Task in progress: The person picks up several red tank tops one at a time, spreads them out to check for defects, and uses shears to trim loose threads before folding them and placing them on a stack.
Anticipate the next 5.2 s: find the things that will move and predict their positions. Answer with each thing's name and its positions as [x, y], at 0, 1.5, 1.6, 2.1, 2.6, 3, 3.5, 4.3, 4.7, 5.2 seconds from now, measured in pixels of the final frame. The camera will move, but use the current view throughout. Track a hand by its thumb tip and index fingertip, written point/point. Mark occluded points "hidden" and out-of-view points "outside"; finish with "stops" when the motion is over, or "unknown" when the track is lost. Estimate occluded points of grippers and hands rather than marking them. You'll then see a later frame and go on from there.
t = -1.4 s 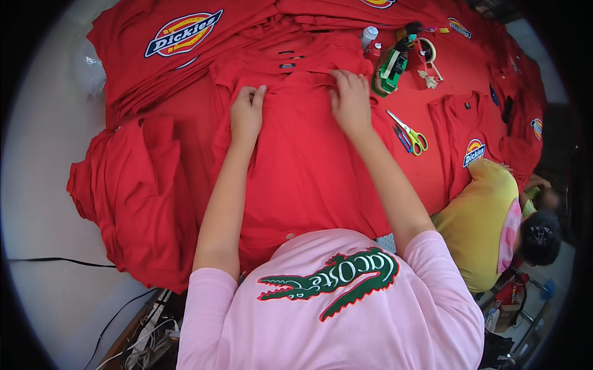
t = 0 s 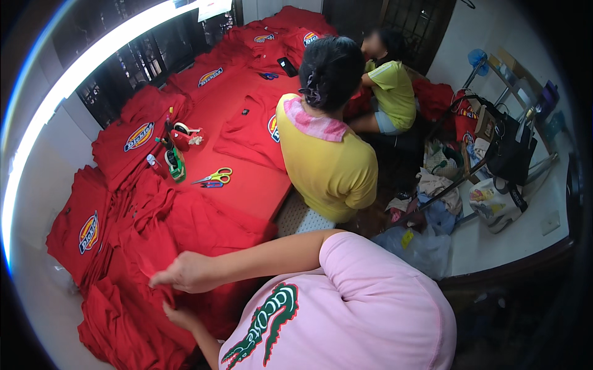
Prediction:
red Dickies tank top: [185, 264] [173, 260] [193, 263] [202, 266] [202, 264] [202, 262] [197, 271] [198, 275] [196, 271] [201, 264]
left hand: [174, 303]/[163, 298] [197, 369]/[184, 365] [222, 363]/[214, 362] [221, 350]/[220, 349] [169, 302]/[168, 304] [164, 307]/[164, 305] [193, 328]/[197, 329] [225, 343]/[225, 342] [196, 332]/[200, 330] [173, 326]/[181, 322]
right hand: [170, 287]/[157, 285] [286, 197]/[288, 199] [297, 226]/[300, 227] [271, 225]/[275, 226] [213, 209]/[209, 199] [214, 201]/[215, 197] [160, 282]/[157, 275] [164, 310]/[160, 304] [182, 253]/[176, 249] [245, 211]/[245, 210]

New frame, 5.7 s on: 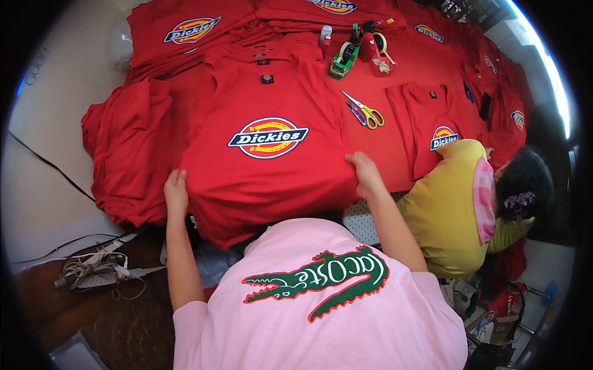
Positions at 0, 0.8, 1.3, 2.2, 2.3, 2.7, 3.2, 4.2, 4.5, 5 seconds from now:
red Dickies tank top: [271, 157] [258, 166] [250, 63] [271, 135] [272, 134] [276, 134] [277, 134] [274, 131] [268, 129] [267, 128]
left hand: [182, 169]/[182, 166] [120, 146]/[129, 130] [128, 116]/[126, 105] [263, 169]/[249, 146] [248, 166]/[228, 144] [249, 147]/[233, 127] [249, 94]/[236, 76] [235, 76]/[231, 70] [237, 76]/[235, 80] [233, 75]/[235, 79]
right hand: [347, 154]/[346, 154] [392, 99]/[378, 82] [399, 86]/[388, 70] [285, 169]/[283, 143] [298, 161]/[302, 132] [311, 122]/[320, 101] [317, 81]/[331, 70] [335, 112]/[336, 99] [266, 82]/[267, 74] [255, 79]/[256, 80]

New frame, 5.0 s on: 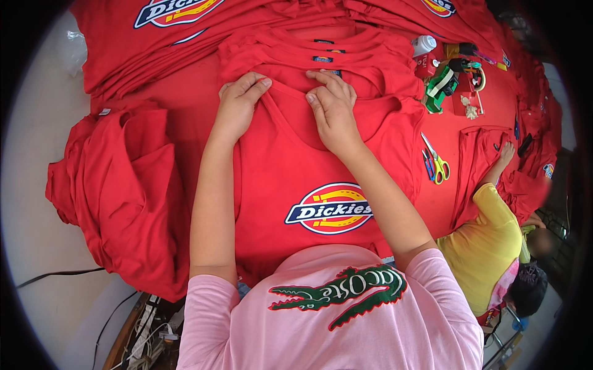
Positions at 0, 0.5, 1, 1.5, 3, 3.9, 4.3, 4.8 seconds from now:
red Dickies tank top: [324, 180] [332, 185] [333, 183] [403, 309] outside stops
red Dickies tank top: [301, 80] [301, 80] [301, 80] [301, 80] [333, 173] [334, 224] [331, 228] [326, 216]
left hand: [266, 80]/[268, 83] [265, 112]/[245, 89] [271, 249]/[257, 220] [229, 328]/[242, 319] [319, 89]/[327, 67] [293, 272]/[291, 261] [294, 262]/[296, 257] [315, 251]/[315, 242]
right hand: [309, 98]/[310, 97] [393, 163]/[399, 144] [400, 225]/[404, 207] [515, 277]/[528, 276] [395, 95]/[392, 82] [396, 252]/[392, 248] [378, 242]/[379, 240] [372, 231]/[374, 230]

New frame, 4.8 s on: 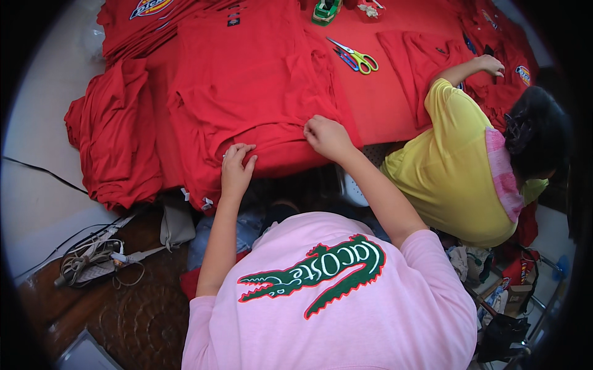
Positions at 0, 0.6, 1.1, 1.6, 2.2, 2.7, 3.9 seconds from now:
red Dickies tank top: [259, 120] [267, 116] [253, 102] [252, 100] [258, 98] [254, 101] [254, 115]
blue thread snips: hidden [345, 53] [334, 105] [315, 131] [314, 135] [313, 136] [323, 140]
left hand: [255, 156]/[253, 146] [300, 143]/[298, 138] [292, 142]/[293, 137] [294, 134]/[292, 134] [297, 137]/[296, 133] [294, 134]/[291, 133] [302, 139]/[300, 135]
right hand: [311, 130]/[314, 131] [334, 69]/[339, 60] [330, 112]/[330, 105] [314, 132]/[311, 132] [314, 141]/[311, 137] [312, 141]/[309, 139] [315, 146]/[319, 142]

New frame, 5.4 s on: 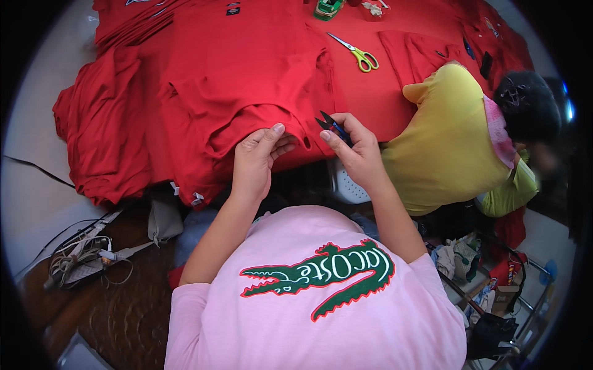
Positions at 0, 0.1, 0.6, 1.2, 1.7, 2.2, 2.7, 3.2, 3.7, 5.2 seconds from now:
red Dickies tank top: [246, 106] [245, 108] [241, 112] [242, 112] [244, 109] [243, 109] [286, 150] [219, 126] [246, 101] [238, 95]
blue thread snips: [335, 129] [329, 132] [306, 139] [306, 139] [305, 136] [313, 150] [326, 123] [335, 103] [342, 87] [210, 124]
left hand: [277, 127]/[286, 132] [274, 129]/[285, 132] [270, 137]/[281, 138] [273, 136]/[283, 140] [275, 135]/[283, 141] [279, 133]/[276, 137] [209, 175]/[209, 163] [59, 91]/[69, 74] [89, 356]/outside [194, 138]/[189, 132]
right hand: [320, 138]/[324, 129] [318, 139]/[321, 129] [300, 145]/[300, 136] [297, 146]/[300, 136] [298, 142]/[300, 135] [290, 151]/[304, 124] [442, 127]/[438, 113] outside [336, 84]/[334, 79] [201, 134]/[205, 127]

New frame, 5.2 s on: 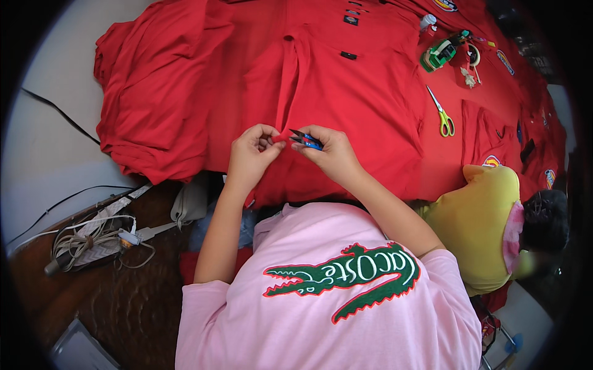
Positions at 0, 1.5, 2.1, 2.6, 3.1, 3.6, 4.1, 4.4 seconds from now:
red Dickies tank top: [343, 120] [350, 118] [350, 117] [337, 131] [346, 123] [355, 136] [349, 134] [340, 141]
blue thread snips: [307, 140] [325, 151] [339, 138] [422, 144] [428, 163] [428, 150] [450, 146] [426, 186]
left hand: [279, 144]/[275, 135] [303, 155]/[305, 144] [302, 154]/[303, 145] [220, 117]/[214, 102] [389, 166]/[404, 151] [386, 132]/[383, 135] [325, 116]/[323, 103] [244, 145]/[239, 137]
right hand: [294, 147]/[298, 139] [319, 156]/[319, 159] [336, 142]/[332, 148] [411, 142]/[409, 141] [416, 158]/[420, 155] [417, 144]/[415, 141] [437, 139]/[435, 138] [415, 191]/[420, 193]

